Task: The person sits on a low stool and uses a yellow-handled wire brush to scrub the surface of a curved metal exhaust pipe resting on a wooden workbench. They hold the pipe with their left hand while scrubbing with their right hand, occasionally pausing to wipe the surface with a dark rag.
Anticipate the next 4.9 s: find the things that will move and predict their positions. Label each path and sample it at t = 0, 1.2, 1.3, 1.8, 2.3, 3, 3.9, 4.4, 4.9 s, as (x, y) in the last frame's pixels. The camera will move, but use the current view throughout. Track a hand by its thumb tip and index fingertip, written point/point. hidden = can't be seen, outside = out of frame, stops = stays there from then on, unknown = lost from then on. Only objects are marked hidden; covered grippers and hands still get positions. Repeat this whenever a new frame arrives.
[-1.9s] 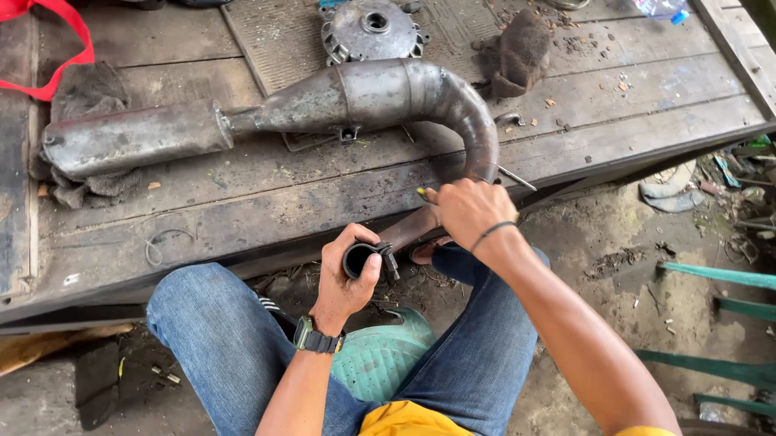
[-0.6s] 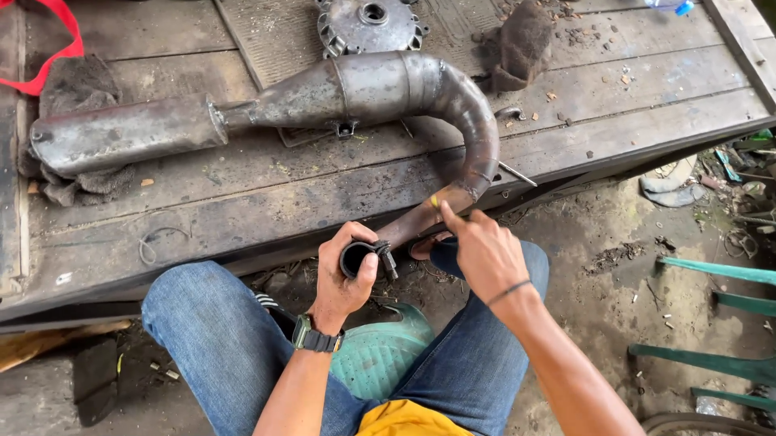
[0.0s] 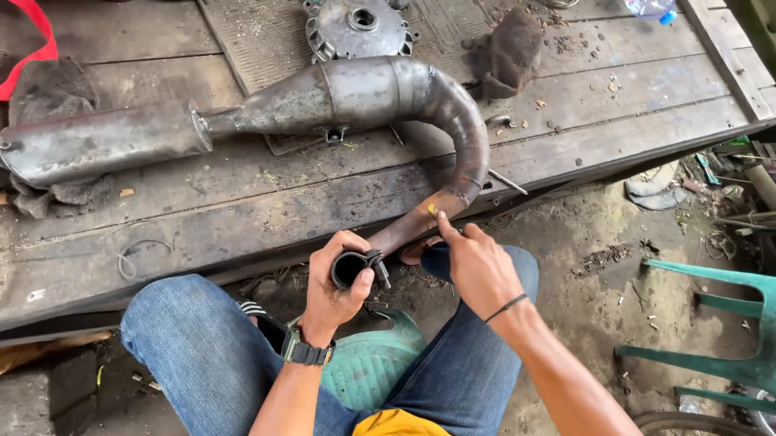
yellow-handled wire brush: (446, 225) (469, 200) (442, 217) (450, 205) (466, 202) (464, 186) (446, 187) stops
right hand: (465, 247)/(446, 216) (471, 223)/(453, 201) (461, 233)/(442, 209) (462, 234)/(447, 202) (479, 227)/(458, 207) (474, 203)/(475, 211) (456, 198)/(461, 204) (461, 187)/(466, 193) (463, 185)/(468, 189)

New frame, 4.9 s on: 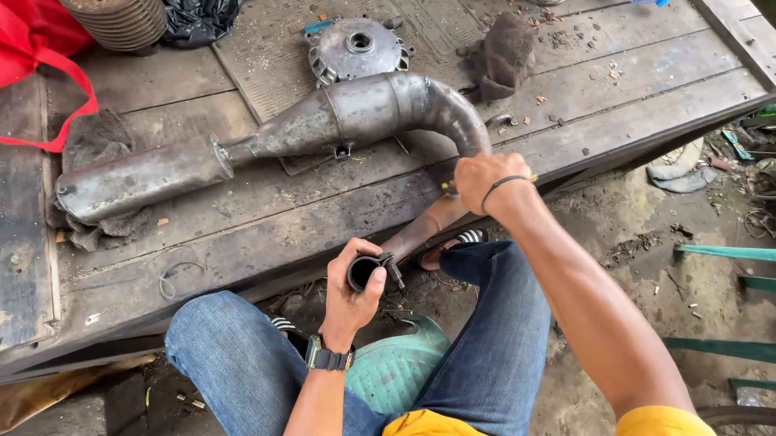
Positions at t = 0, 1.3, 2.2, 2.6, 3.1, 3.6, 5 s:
yellow-handled wire brush: (456, 188) (440, 199) (470, 216) (484, 230) (469, 227) (463, 230) (463, 223)
curved metal exhaust pipe: (344, 113) (344, 115) (363, 110) stops
right hand: (466, 185)/(473, 188) (458, 213)/(453, 219) (476, 253)/(463, 210) (476, 224)/(495, 242) (456, 223)/(469, 232) (460, 223)/(475, 243) (456, 219)/(474, 238)

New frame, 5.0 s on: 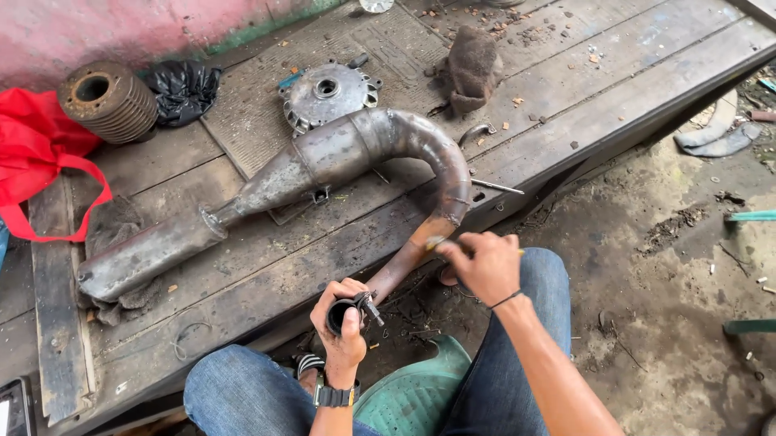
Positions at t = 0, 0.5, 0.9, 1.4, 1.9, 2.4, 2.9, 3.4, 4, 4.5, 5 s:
yellow-handled wire brush: (451, 245) (460, 239) (455, 251) (448, 255) (457, 239) (471, 233) (456, 248) (438, 255) (435, 251) (439, 248) (463, 229)
right hand: (442, 242)/(466, 257) (452, 236)/(477, 259) (446, 245)/(473, 268) (439, 242)/(461, 267) (446, 232)/(470, 259) (451, 232)/(475, 258) (447, 244)/(468, 272) (444, 248)/(439, 267) (442, 245)/(449, 275) (447, 243)/(453, 272) (456, 228)/(467, 262)

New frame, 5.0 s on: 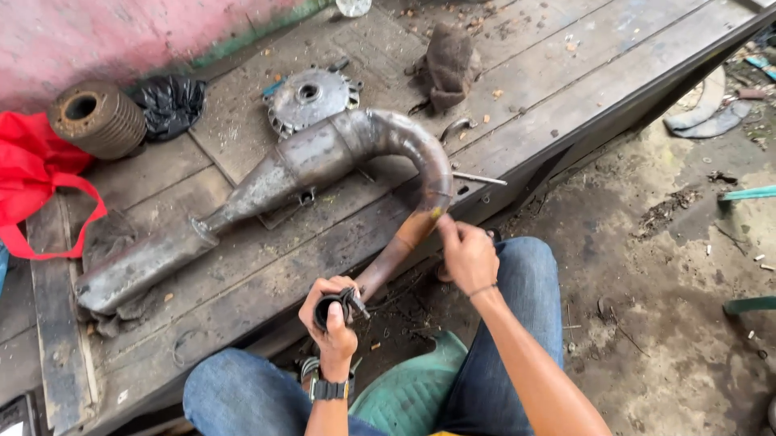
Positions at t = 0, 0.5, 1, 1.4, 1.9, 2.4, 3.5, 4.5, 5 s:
yellow-handled wire brush: (445, 222) (449, 220) (444, 218) (443, 241) (442, 225) (434, 240) (412, 275) (421, 262) (414, 270)
right hand: (437, 221)/(451, 254) (432, 221)/(459, 246) (433, 218)/(451, 250) (446, 227)/(438, 259) (432, 225)/(440, 262) (433, 237)/(446, 268) (432, 245)/(421, 278) stops

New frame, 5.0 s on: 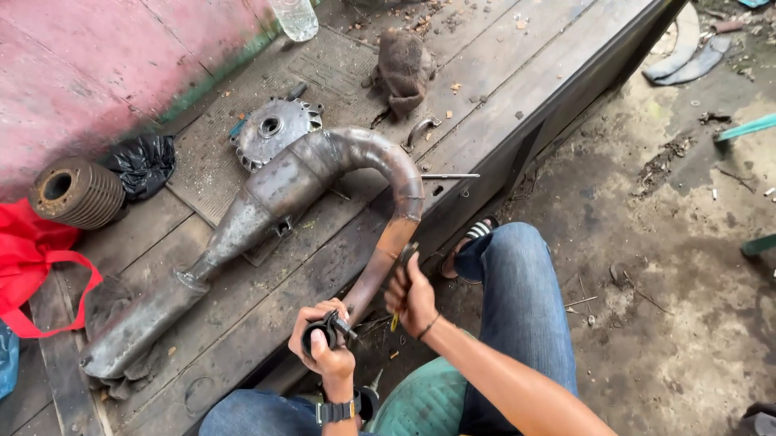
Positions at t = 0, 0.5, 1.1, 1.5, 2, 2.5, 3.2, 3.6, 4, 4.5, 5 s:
yellow-handled wire brush: (404, 276) (421, 239) (420, 224) (403, 256) (413, 228) (417, 214) (409, 246) (419, 233) (407, 254) (400, 250) (413, 240)
curved metal exhaust pipe: (272, 194) (270, 192) (267, 191) (268, 194) (268, 189) (256, 198) (250, 196) (257, 196) (252, 197) (256, 195) (262, 196)
right hand: (420, 243)/(411, 277) (429, 224)/(425, 258) (418, 227)/(434, 257) (407, 243)/(425, 272) (408, 229)/(433, 262) (407, 224)/(438, 238) (411, 241)/(434, 266) (417, 235)/(439, 264) (410, 247)/(434, 272) (405, 244)/(422, 275) (416, 239)/(427, 269)

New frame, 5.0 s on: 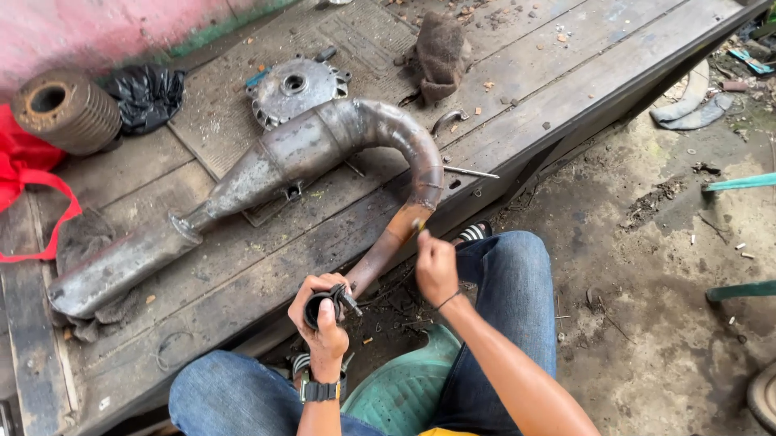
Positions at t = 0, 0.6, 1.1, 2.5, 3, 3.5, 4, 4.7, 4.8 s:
yellow-handled wire brush: (421, 231) (407, 248) (422, 235) (411, 224) (412, 233) (413, 230) (422, 220) (414, 195) (400, 217)
curved metal exhaust pipe: (286, 155) (288, 157) (287, 153) (255, 165) (258, 165) (260, 167) (254, 174) (246, 174) (244, 176)
left hand: (326, 296)/(337, 296) (326, 299)/(339, 301) (326, 297)/(339, 296) (347, 292)/(336, 296) (351, 293)/(338, 295) (349, 294)/(339, 296) (346, 291)/(336, 296) stops
right hand: (424, 231)/(429, 262) (424, 244)/(425, 263) (427, 232)/(439, 266) (434, 244)/(414, 227) (435, 248)/(417, 228) (444, 242)/(419, 220) (446, 242)/(426, 223) (434, 224)/(424, 230) (429, 232)/(420, 237)

